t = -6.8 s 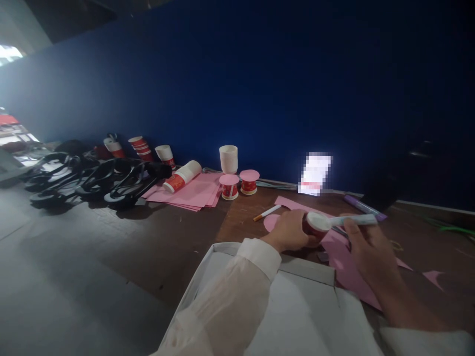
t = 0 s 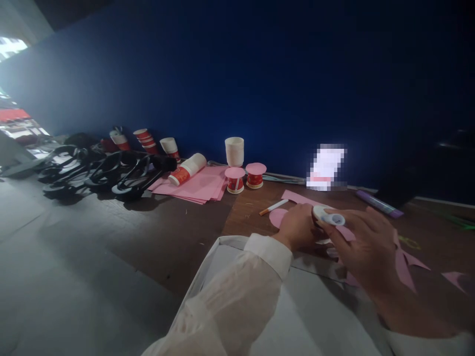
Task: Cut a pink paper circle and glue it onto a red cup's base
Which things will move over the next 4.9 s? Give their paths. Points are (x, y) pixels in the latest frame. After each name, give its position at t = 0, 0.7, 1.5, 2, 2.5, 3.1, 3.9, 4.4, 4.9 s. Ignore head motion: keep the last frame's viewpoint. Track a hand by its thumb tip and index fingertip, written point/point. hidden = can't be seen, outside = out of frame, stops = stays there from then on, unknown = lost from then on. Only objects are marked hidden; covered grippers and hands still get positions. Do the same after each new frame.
small red paper cup with white base: (321, 217) (328, 221) (331, 225) (332, 223) (329, 223) (328, 224) (319, 217) stops
white glue tube: (332, 219) (361, 215) (353, 211) (358, 214) (347, 213) (375, 212) (373, 217) (362, 214) (367, 217)
left hand: (331, 234)/(321, 229) (343, 237)/(324, 223) (342, 240)/(328, 224) (342, 239)/(331, 226) (340, 239)/(327, 227) (340, 238)/(329, 227) (330, 226)/(321, 217) (328, 230)/(320, 220) (329, 228)/(321, 222)
right hand: (326, 221)/(326, 215) (350, 214)/(348, 210) (344, 213)/(342, 204) (347, 214)/(343, 209) (338, 214)/(336, 206) (364, 211)/(358, 206) (362, 215)/(354, 212) (353, 213)/(349, 215) (352, 215)/(347, 219)

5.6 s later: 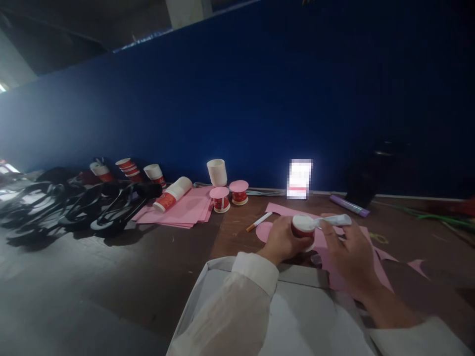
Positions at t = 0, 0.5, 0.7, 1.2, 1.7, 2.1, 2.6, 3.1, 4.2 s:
white glue tube: (334, 222) (337, 222) (333, 221) (329, 218) (327, 215) (327, 215) (341, 217) (329, 216) (345, 216)
right hand: (324, 221)/(323, 220) (328, 220)/(325, 222) (322, 222)/(322, 225) (318, 222)/(321, 223) (317, 221)/(319, 221) (318, 221)/(318, 220) (335, 218)/(330, 214) (320, 221)/(318, 218) (335, 217)/(330, 212)

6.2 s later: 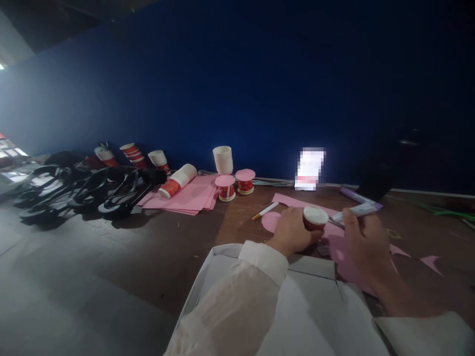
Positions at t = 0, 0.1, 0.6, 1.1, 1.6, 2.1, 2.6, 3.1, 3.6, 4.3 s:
white glue tube: (355, 212) (356, 211) (351, 212) (352, 212) (348, 212) (343, 210) (351, 210) (351, 218) (349, 216) (362, 212)
right hand: (344, 209)/(344, 216) (343, 210)/(342, 213) (340, 211)/(342, 217) (340, 212)/(343, 216) (340, 211)/(340, 217) (332, 210)/(335, 215) (338, 211)/(339, 210) (336, 216)/(337, 211) (335, 214)/(336, 207) (350, 209)/(348, 208)

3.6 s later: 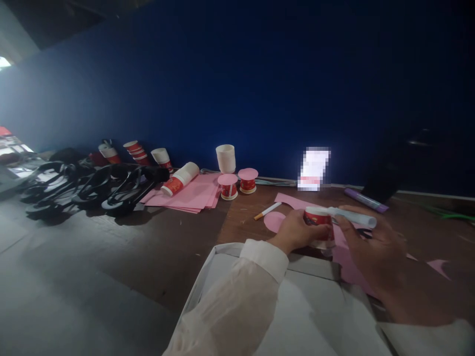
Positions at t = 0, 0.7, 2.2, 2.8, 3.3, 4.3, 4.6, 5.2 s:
white glue tube: (353, 218) (367, 214) (344, 209) (349, 207) (346, 205) (340, 208) (361, 206) (342, 205)
left hand: (331, 230)/(320, 224) (333, 235)/(327, 219) (333, 240)/(326, 228) stops
right hand: (339, 215)/(340, 208) (355, 210)/(353, 209) (334, 210)/(332, 203) (336, 209)/(334, 199) (336, 208)/(337, 196) (332, 210)/(330, 200) (348, 205)/(351, 197) (334, 211)/(330, 198)

